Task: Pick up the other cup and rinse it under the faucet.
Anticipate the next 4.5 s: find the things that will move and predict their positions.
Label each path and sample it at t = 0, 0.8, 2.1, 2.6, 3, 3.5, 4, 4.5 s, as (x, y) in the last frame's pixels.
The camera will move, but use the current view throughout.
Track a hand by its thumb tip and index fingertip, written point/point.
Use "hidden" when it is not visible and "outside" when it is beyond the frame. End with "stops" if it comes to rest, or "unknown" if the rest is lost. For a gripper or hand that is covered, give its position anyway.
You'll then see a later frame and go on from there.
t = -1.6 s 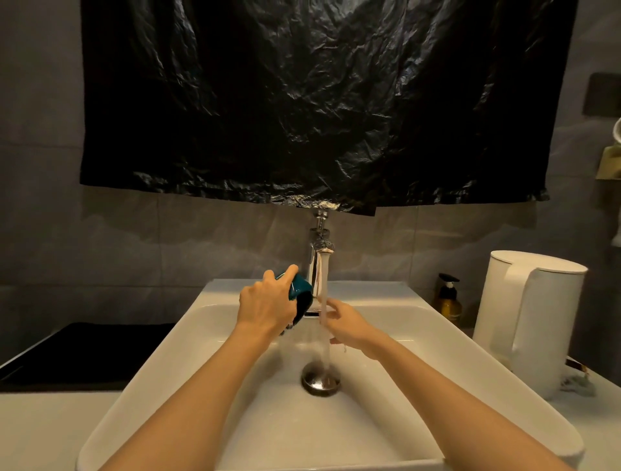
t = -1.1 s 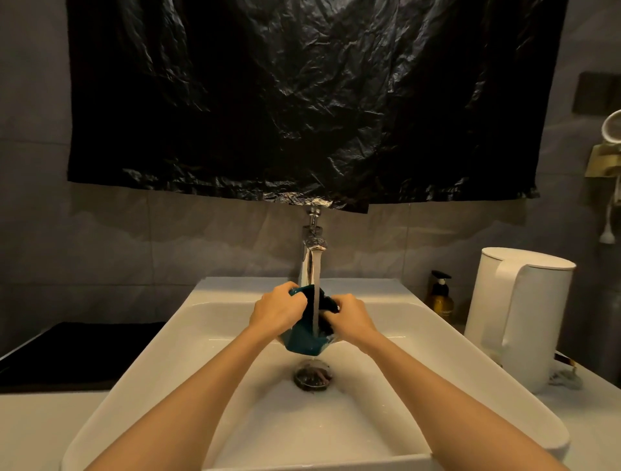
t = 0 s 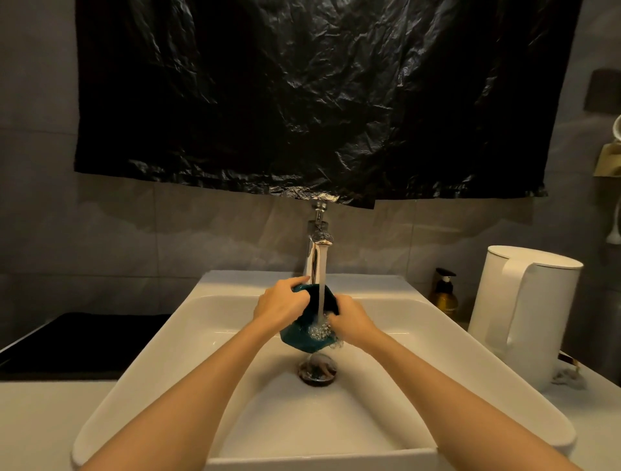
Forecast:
teal hexagonal ceramic cup: (310, 320) (314, 314) (314, 314) (317, 321) (337, 331) (332, 328) (329, 301) (330, 316)
left hand: (304, 293)/(309, 274) (318, 296)/(313, 279) (319, 289)/(312, 274) (313, 297)/(319, 291) (317, 308)/(314, 310) (313, 309)/(318, 305) (319, 310)/(322, 310) (308, 319)/(314, 303)
right hand: (328, 315)/(321, 306) (331, 315)/(333, 304) (336, 305)/(332, 313) (331, 303)/(326, 305) (339, 300)/(339, 303) (334, 298)/(335, 300) (349, 288)/(350, 276) (346, 308)/(347, 308)

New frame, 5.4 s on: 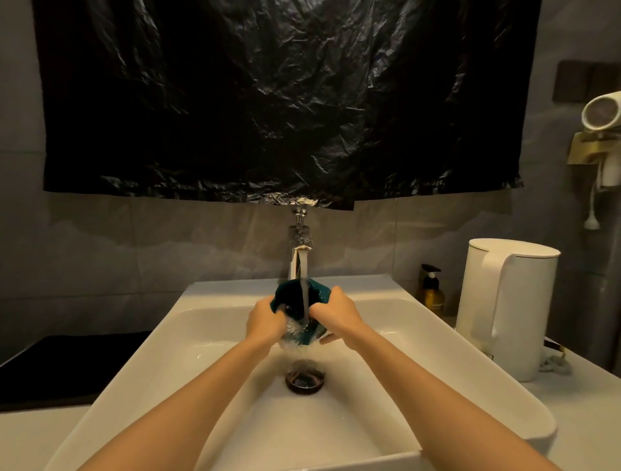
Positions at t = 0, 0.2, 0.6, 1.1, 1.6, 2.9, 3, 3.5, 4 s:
teal hexagonal ceramic cup: (302, 310) (301, 311) (318, 303) (306, 297) (301, 310) (314, 309) (316, 308) (307, 315) (306, 313)
left hand: (277, 310)/(283, 303) (276, 310)/(282, 296) (300, 313)/(287, 301) (302, 277)/(308, 281) (296, 284)/(303, 288) (312, 286)/(315, 295) (313, 293)/(316, 295) (314, 320)/(316, 307) (314, 316)/(317, 300)
right hand: (312, 313)/(319, 301) (315, 314)/(319, 302) (338, 306)/(341, 291) (303, 313)/(319, 290) (298, 281)/(294, 291) (315, 280)/(298, 304) (316, 279)/(302, 298) (302, 282)/(298, 279) (300, 282)/(301, 274)

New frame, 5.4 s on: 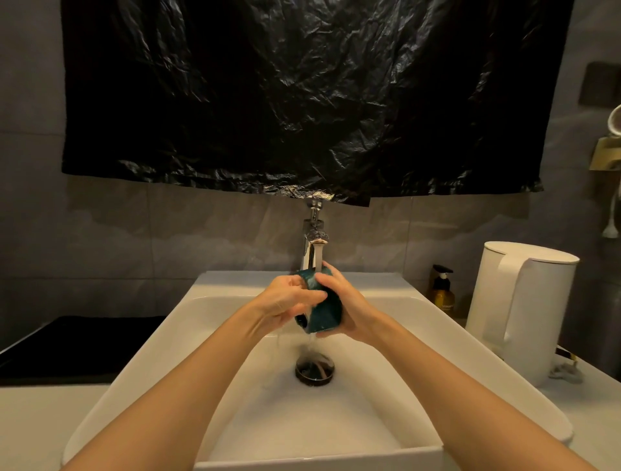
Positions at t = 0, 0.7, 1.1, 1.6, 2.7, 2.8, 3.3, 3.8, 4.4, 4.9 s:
left hand: (326, 298)/(328, 288) (325, 308)/(326, 286) (325, 274)/(325, 285) (329, 284)/(333, 290) (329, 307)/(327, 286) (331, 305)/(326, 285) (339, 301)/(337, 293) (325, 272)/(329, 280) (330, 296)/(329, 287) (327, 300)/(325, 287)
right hand: (314, 274)/(313, 266) (324, 268)/(307, 278) (322, 271)/(309, 292) (335, 270)/(325, 267) (314, 274)/(317, 261) (324, 268)/(318, 260) (328, 269)/(309, 291) (325, 266)/(313, 280) (322, 268)/(312, 273) (322, 268)/(309, 271)

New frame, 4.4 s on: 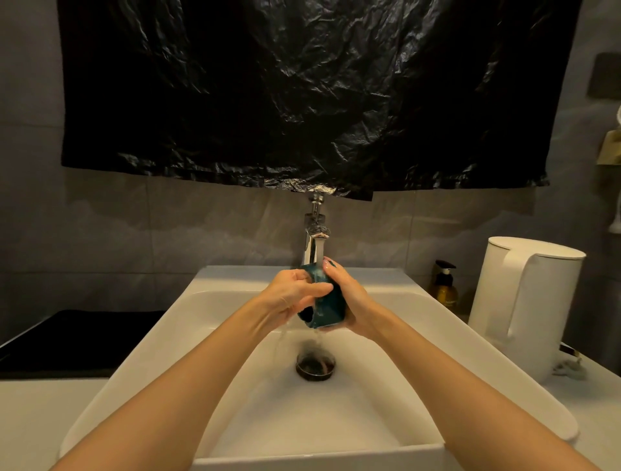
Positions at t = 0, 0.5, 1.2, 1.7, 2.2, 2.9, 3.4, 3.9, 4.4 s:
teal hexagonal ceramic cup: (323, 297) (319, 296) (320, 296) (328, 294) (321, 298) (322, 296) (313, 302) (314, 304) (309, 304)
left hand: (331, 291)/(330, 282) (328, 295)/(326, 282) (323, 263)/(324, 279) (332, 282)/(333, 277) (333, 298)/(332, 286) (323, 267)/(327, 274) (309, 263)/(313, 280) stops
right hand: (323, 262)/(313, 267) (324, 262)/(311, 266) (323, 262)/(306, 279) (326, 263)/(317, 264) (319, 264)/(314, 264) (337, 255)/(324, 277) (314, 266)/(315, 274) (311, 260)/(307, 284) (319, 274)/(307, 285)

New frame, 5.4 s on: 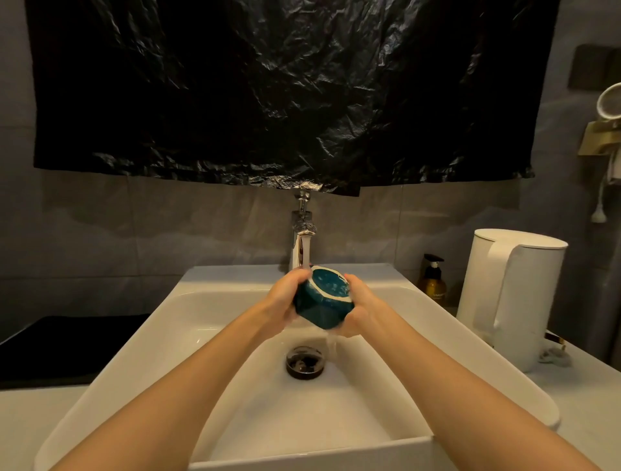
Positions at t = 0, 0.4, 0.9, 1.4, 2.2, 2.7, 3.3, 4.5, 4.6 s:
teal hexagonal ceramic cup: (323, 297) (321, 298) (323, 297) (327, 293) (325, 291) (310, 294) (315, 304) (297, 293) (299, 289)
left hand: (310, 274)/(320, 277) (300, 263)/(316, 273) (307, 269)/(319, 275) (315, 269)/(322, 270) (307, 267)/(314, 270) (299, 253)/(310, 270) (319, 280)/(317, 294) (300, 274)/(300, 289) (297, 269)/(305, 280)
right hand: (329, 276)/(320, 298) (315, 278)/(307, 296) (326, 275)/(313, 295) (328, 278)/(318, 288) (328, 272)/(317, 288) (314, 267)/(298, 288) (310, 269)/(308, 289) (295, 269)/(295, 275) (314, 261)/(298, 272)

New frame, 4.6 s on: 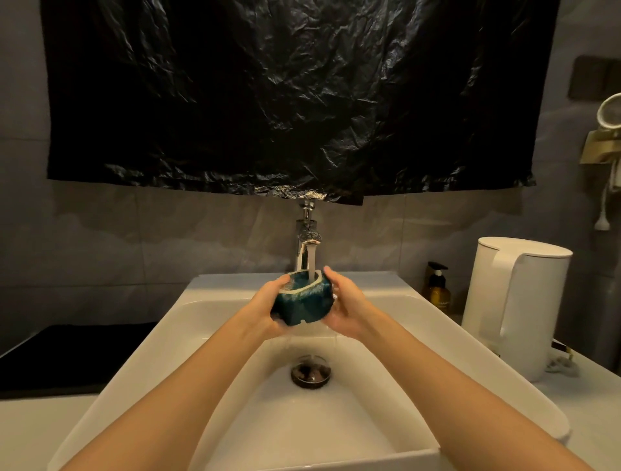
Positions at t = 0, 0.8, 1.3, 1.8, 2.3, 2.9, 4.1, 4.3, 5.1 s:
teal hexagonal ceramic cup: (304, 298) (327, 304) (325, 304) (324, 303) (321, 304) (328, 301) (307, 303) (311, 304) (316, 305)
left hand: (302, 277)/(310, 288) (326, 273)/(320, 294) (327, 293)/(321, 293) (323, 284)/(321, 291) (324, 275)/(316, 286) (314, 281)/(321, 284) (303, 287)/(303, 287) (305, 287)/(304, 287) (310, 292)/(310, 289)
right hand: (319, 270)/(303, 281) (333, 268)/(326, 281) (333, 279)/(322, 287) (330, 279)/(323, 286) (329, 272)/(321, 281) (333, 272)/(325, 280) (330, 228)/(321, 204) (308, 206)/(294, 187) (325, 302)/(327, 312)

